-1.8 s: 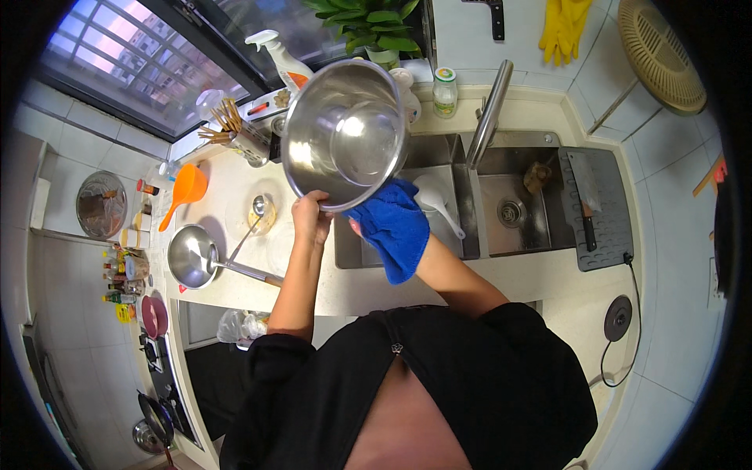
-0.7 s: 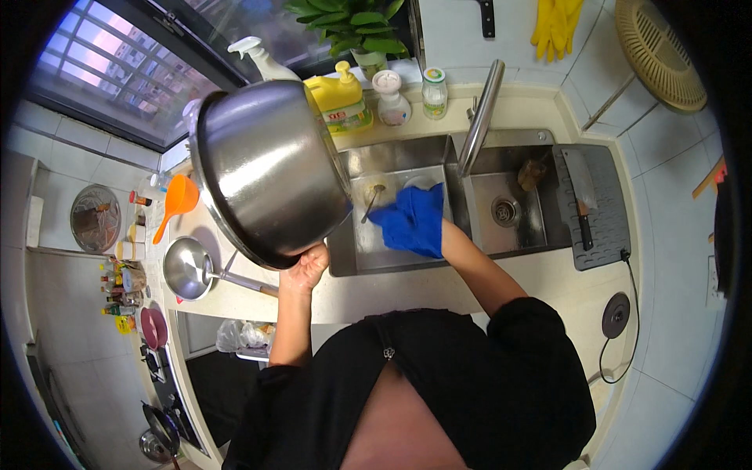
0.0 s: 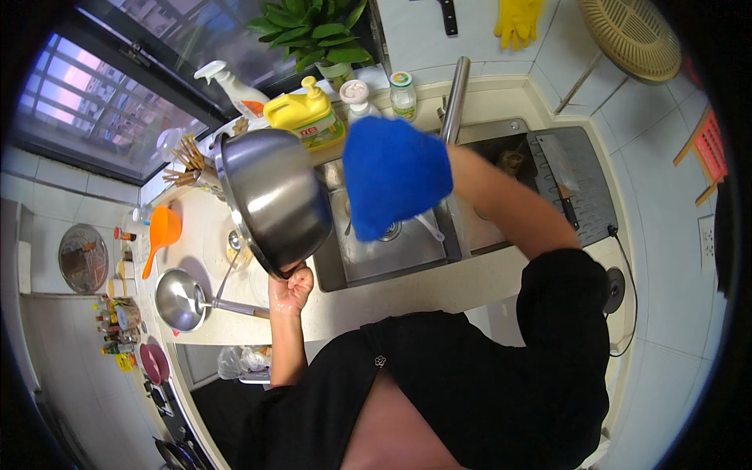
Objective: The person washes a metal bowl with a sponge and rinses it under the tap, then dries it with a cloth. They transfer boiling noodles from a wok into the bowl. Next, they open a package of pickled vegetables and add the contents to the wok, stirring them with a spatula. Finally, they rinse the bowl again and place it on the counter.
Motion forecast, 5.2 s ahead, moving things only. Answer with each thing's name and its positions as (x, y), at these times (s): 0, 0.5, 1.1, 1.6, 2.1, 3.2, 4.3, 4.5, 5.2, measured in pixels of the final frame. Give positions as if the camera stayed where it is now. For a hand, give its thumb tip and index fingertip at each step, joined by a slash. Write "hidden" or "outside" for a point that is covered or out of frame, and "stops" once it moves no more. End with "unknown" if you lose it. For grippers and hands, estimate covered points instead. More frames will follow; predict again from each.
large stainless steel bowl: (273, 201) (288, 193) (311, 192) (312, 191) (317, 192) (312, 209) (267, 380) (275, 425) outside
blue cloth: (394, 174) (504, 95) (486, 105) (486, 63) (439, 109) (452, 101) (451, 110) stops
left hand: (282, 252)/(281, 259) (292, 247)/(289, 253) (304, 246)/(300, 256) (309, 253)/(303, 256) (312, 256)/(304, 263) (308, 266)/(304, 271) (292, 405)/(284, 398) (297, 448)/(293, 444) outside/(345, 469)
right hand: (380, 186)/(367, 180) (486, 109)/(458, 84) (501, 98)/(492, 98) (505, 28)/(482, 31) (474, 80)/(475, 76) (455, 68)/(458, 63) (319, 328)/(310, 311) (310, 385)/(309, 383) (259, 464)/(261, 462)

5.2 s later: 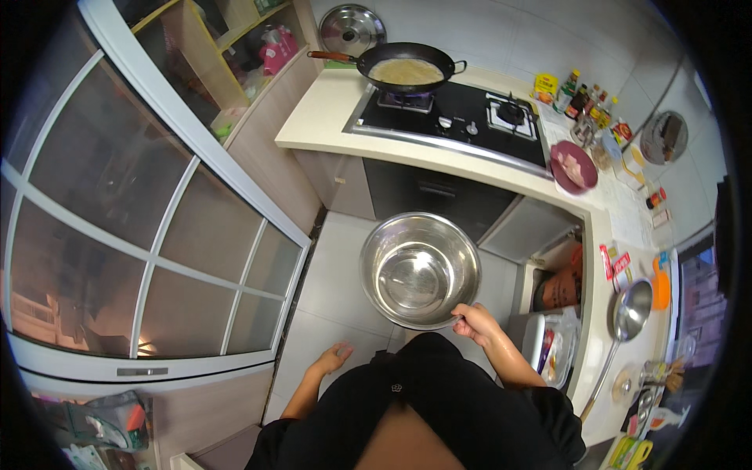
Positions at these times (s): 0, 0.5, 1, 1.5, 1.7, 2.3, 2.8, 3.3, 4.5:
large stainless steel bowl: (419, 270) (329, 136) (317, 107) stops
left hand: (348, 351)/(343, 349) (333, 293)/(329, 306) (301, 218)/(297, 233) (305, 204)/(301, 208) (309, 208)/(307, 211) (316, 128)/(323, 131) (322, 135)/(326, 137) (326, 147)/(331, 148) (351, 252)/(354, 251)
right hand: (453, 309)/(454, 312) (358, 149)/(357, 153) (325, 115)/(325, 120) (331, 122)/(333, 130) (353, 138)/(352, 144) (369, 147)/(370, 150) (371, 149)/(373, 152) (456, 133)/(458, 140) (457, 126)/(464, 124)

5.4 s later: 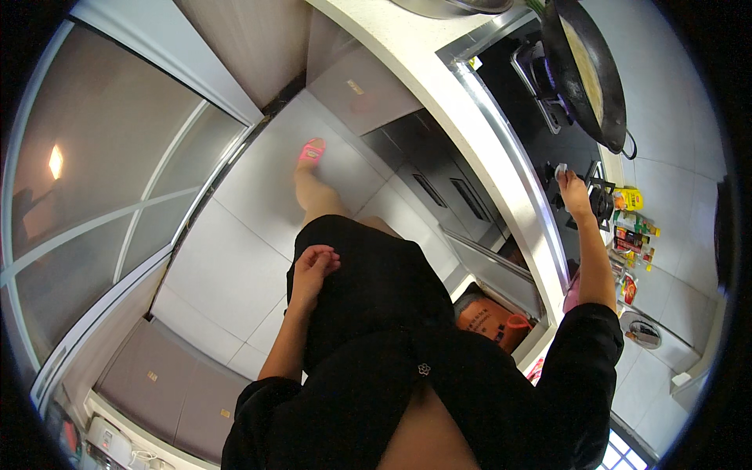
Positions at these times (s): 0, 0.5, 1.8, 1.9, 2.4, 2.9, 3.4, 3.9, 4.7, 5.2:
black wok with wooden handle: (584, 73) (584, 73) (577, 71) (577, 74) (585, 74) (577, 85) (570, 88) (584, 67) (560, 22) (558, 19)
left hand: (326, 252)/(332, 249) (321, 247)/(326, 247) outside outside outside (476, 11)/(477, 19) (500, 87)/(507, 84) (557, 151)/(547, 119) (530, 144)/(522, 116) (525, 146)/(526, 118)
right hand: (561, 172)/(565, 178) (555, 181)/(557, 186) outside outside outside outside (499, 53)/(481, 48) (545, 100)/(525, 90) (512, 82)/(488, 77) (513, 85)/(488, 78)

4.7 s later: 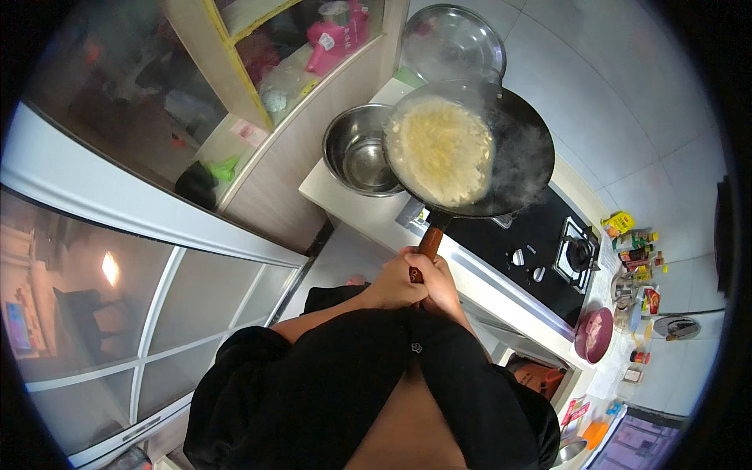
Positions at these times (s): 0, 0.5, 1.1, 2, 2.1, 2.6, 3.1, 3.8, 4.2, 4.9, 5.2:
black wok with wooden handle: (468, 148) (465, 147) (473, 148) (472, 141) (471, 138) (457, 119) (436, 98) (449, 93) (485, 133) (536, 168) (525, 165)
left hand: (425, 286)/(426, 267) (421, 289)/(427, 268) (428, 295)/(434, 275) (435, 292)/(441, 278) (435, 292)/(440, 276) (421, 286)/(431, 268) (409, 277)/(423, 265) (424, 282)/(431, 251) (434, 267)/(435, 240) (439, 182)/(449, 178) (424, 162)/(434, 161)
right hand: (411, 255)/(401, 254) (409, 259)/(400, 257) (414, 261)/(407, 259) (418, 260)/(412, 258) (416, 260)/(411, 257) (402, 254)/(404, 254) (391, 244)/(398, 244) (405, 246)/(403, 238) (426, 231)/(412, 224) (458, 160)/(447, 154) (443, 145)/(433, 139)

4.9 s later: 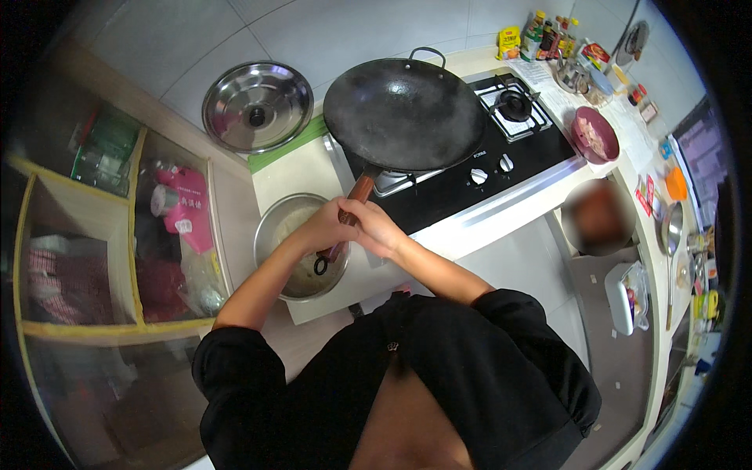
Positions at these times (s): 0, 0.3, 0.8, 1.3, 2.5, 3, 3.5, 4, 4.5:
large stainless steel bowl: (303, 249) (303, 249) (303, 249) (303, 249) (316, 253) (371, 261) (559, 234) (649, 169) (642, 132)
black wok with wooden handle: (403, 115) (394, 122) (389, 123) (390, 122) (389, 112) stops
left hand: (354, 233)/(358, 215) (330, 229)/(336, 215) (293, 205)/(298, 193) (287, 205)/(297, 190) (261, 254)/(270, 254) (288, 235)/(300, 236) (491, 180)/(494, 192) (621, 131)/(621, 136) (621, 110)/(621, 113)
right hand: (346, 199)/(335, 204) (325, 199)/(316, 202) (368, 231)/(366, 232) (392, 241)/(387, 240) (361, 254)/(369, 254) (431, 278)/(443, 282) (601, 257)/(604, 262) (671, 199)/(670, 199) (663, 149)/(658, 150)

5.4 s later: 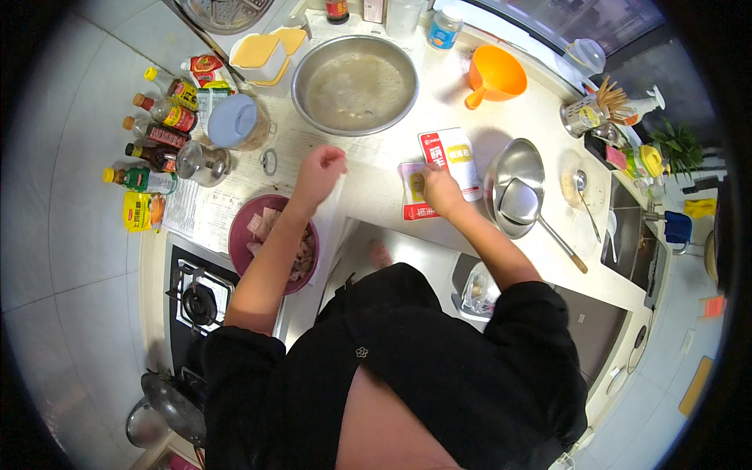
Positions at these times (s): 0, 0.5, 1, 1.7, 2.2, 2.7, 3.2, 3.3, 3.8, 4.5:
red and white pickled vegetable packet: (450, 163) (447, 160) (440, 140) (446, 267) (531, 365) (596, 367) (642, 313) (649, 301) (648, 266) (639, 302)
left hand: (342, 161)/(344, 157) (358, 219)/(359, 215) (410, 157)/(427, 176) (435, 309)/(447, 276) (510, 385)/(535, 372) (609, 355)/(606, 350) (646, 305)/(645, 302) (653, 290)/(653, 285) (648, 255)/(644, 243) (632, 302)/(623, 289)
right hand: (424, 182)/(424, 176) (442, 191)/(445, 186) (444, 177)/(446, 167) (489, 312)/(483, 310) (542, 365)/(534, 365) (615, 368)/(616, 366) (657, 318)/(657, 316) (663, 302)/(662, 300) unknown

